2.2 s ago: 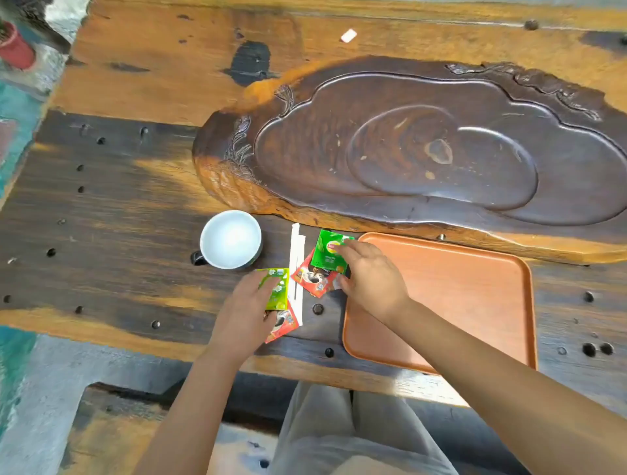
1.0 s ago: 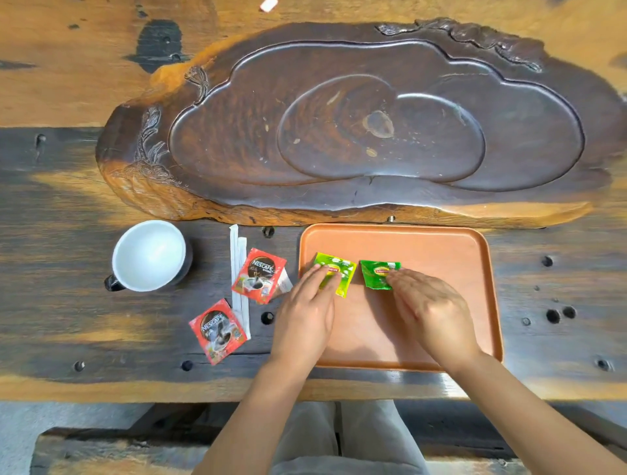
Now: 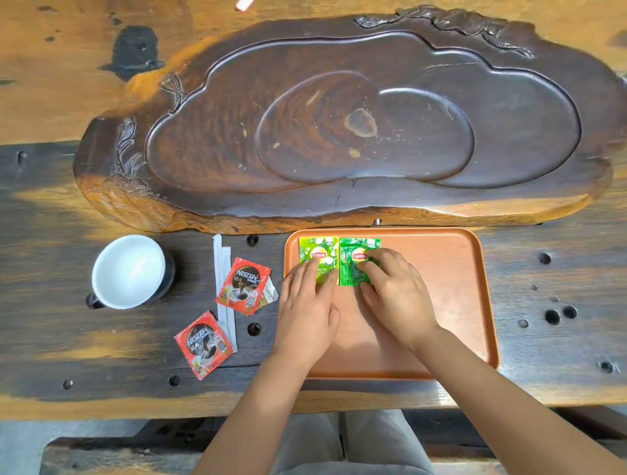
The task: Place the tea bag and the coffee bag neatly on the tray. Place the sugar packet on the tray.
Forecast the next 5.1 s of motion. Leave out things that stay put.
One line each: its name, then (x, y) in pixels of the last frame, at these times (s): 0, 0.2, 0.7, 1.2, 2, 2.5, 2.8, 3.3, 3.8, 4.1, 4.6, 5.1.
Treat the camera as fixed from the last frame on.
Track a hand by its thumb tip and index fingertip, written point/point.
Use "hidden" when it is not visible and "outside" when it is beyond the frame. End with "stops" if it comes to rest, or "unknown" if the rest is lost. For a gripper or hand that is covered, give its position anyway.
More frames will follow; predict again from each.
red Nescafe coffee sachet: (204, 345) (204, 345) (204, 345) (204, 345) (197, 353) (269, 317) (313, 328) (312, 325) (316, 305) (317, 307) stops
red Nescafe coffee sachet: (244, 286) (244, 286) (244, 286) (244, 286) (245, 279) (338, 297) (368, 322) (372, 319) (364, 305) stops
brown sugar packet: (266, 293) (266, 293) (266, 293) (266, 293) (266, 293) (266, 293) (266, 293) (266, 293) (266, 293) (266, 293) (266, 293) (251, 296)
left hand: (326, 306)/(333, 273) (326, 302)/(331, 269) (328, 300)/(330, 267) (264, 300)/(257, 270) (203, 373)/(203, 347) (259, 329)/(271, 310) (318, 355)/(320, 329) (322, 366)/(321, 338) (323, 343)/(324, 312) (323, 346)/(324, 316) (303, 337)/(302, 309) (201, 368)/(199, 336)
right hand: (367, 284)/(365, 269) (366, 277)/(364, 264) (367, 278)/(366, 266) (346, 276)/(344, 262) (246, 302)/(243, 296) (356, 303)/(350, 300) (378, 335)/(371, 333) (377, 336)/(374, 313) (365, 324)/(365, 300) (367, 325)/(366, 302) (365, 321)/(366, 298) (276, 313)/(263, 295)

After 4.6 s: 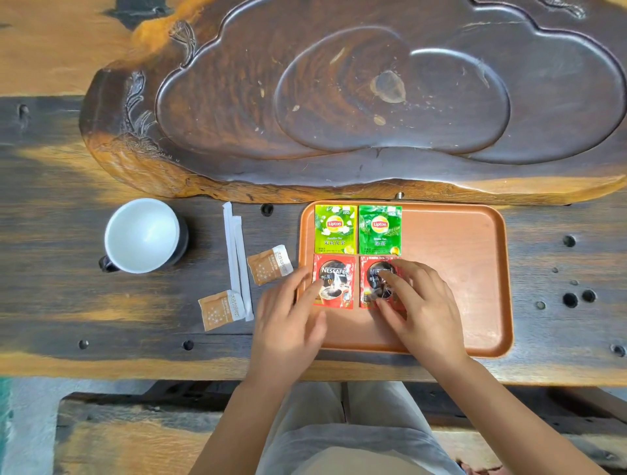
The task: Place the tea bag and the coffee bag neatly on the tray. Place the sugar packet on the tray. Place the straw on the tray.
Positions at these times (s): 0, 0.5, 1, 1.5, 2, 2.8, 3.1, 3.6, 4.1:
brown sugar packet: (221, 309) (223, 308) (220, 312) (322, 333) (337, 328) stops
brown sugar packet: (269, 264) (265, 267) (261, 273) (376, 322) (387, 332) (385, 331) stops
white paper-wrapped straw: (243, 268) (243, 268) (243, 268) (243, 268) (243, 268) (243, 268) (243, 268) (242, 269) (243, 252)
left hand: (319, 308)/(319, 281) (214, 334)/(212, 304) (207, 330)/(209, 323) (308, 345)/(315, 347) (326, 354)/(333, 335) (336, 364)/(341, 337) (257, 308)/(258, 287) (231, 265)/(222, 259) (221, 270)/(219, 272)
right hand: (381, 295)/(383, 273) (290, 284)/(277, 266) (281, 275)/(275, 274) (393, 332)/(390, 330) (399, 349)/(392, 336) (386, 360)/(380, 335) (343, 312)/(343, 286) (242, 277)/(255, 251) (260, 271)/(259, 264)

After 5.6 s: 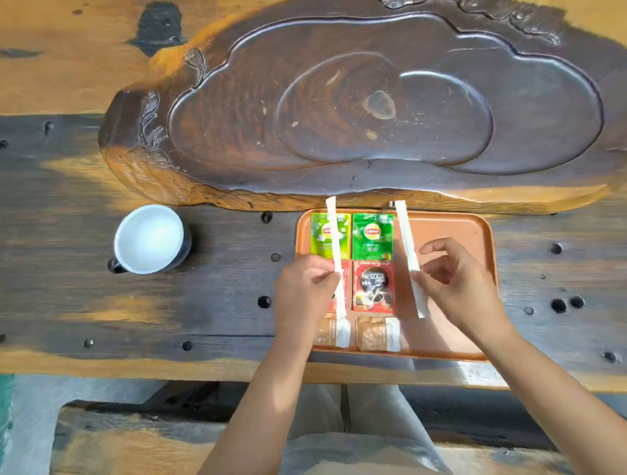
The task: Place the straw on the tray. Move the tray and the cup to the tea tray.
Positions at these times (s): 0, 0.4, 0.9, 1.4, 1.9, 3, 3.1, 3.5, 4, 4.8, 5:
white paper-wrapped straw: (337, 259) (431, 288) (431, 290) (431, 286) (431, 285) (399, 73) stops
white paper-wrapped straw: (411, 260) (460, 278) (456, 285) (456, 286) (459, 285) (444, 85) stops
orange plastic tray: (396, 283) (396, 283) (396, 283) (396, 283) (396, 283) (397, 282) (399, 285) (405, 273) (400, 149) (382, 85) (382, 90)
left hand: (338, 272)/(340, 268) (426, 300)/(437, 297) (425, 305)/(426, 272) (432, 322)/(437, 266) (432, 322)/(437, 266) (289, 291)/(310, 285) (286, 292)/(309, 286) (277, 295)/(298, 280) (262, 173)/(288, 157) (277, 99)/(294, 88) (277, 104)/(285, 95)
right hand: (410, 272)/(418, 258) (461, 292)/(464, 288) (470, 304)/(470, 276) (458, 317)/(452, 278) (459, 316)/(454, 278) (502, 291)/(491, 273) (506, 289)/(491, 272) (527, 275)/(511, 250) (529, 138)/(509, 121) (487, 73)/(475, 62) (496, 71)/(480, 61)

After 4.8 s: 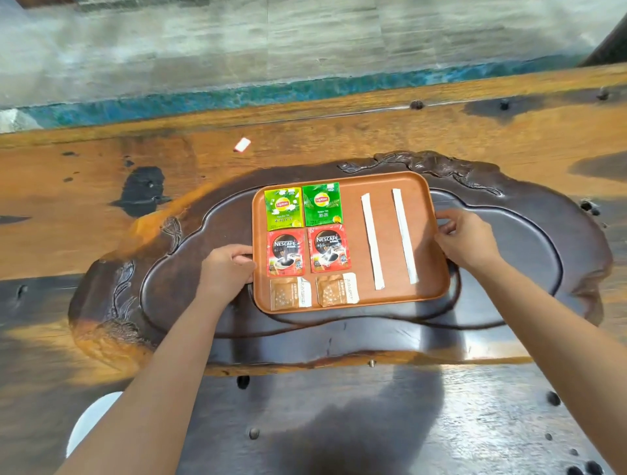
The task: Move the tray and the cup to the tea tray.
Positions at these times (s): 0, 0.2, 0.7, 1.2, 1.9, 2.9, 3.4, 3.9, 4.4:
orange plastic tray: (349, 242) (350, 245) (354, 251) (334, 265) (355, 248) stops
black cup with white interior: (101, 429) (101, 429) (101, 429) (101, 429) (101, 429) (129, 418) (182, 289) (221, 260) (214, 258)
left hand: (249, 265)/(265, 256) (250, 268)/(258, 258) (252, 270)/(263, 261) (232, 294)/(235, 291) (101, 453)/(88, 427) (97, 468)/outside (139, 312)/(138, 324) (179, 274)/(181, 282) (174, 265)/(183, 264)
right hand: (444, 229)/(432, 215) (451, 229)/(435, 215) (455, 240)/(442, 226) (427, 258)/(423, 246) (335, 414)/(326, 384) (330, 434)/(309, 393) stops

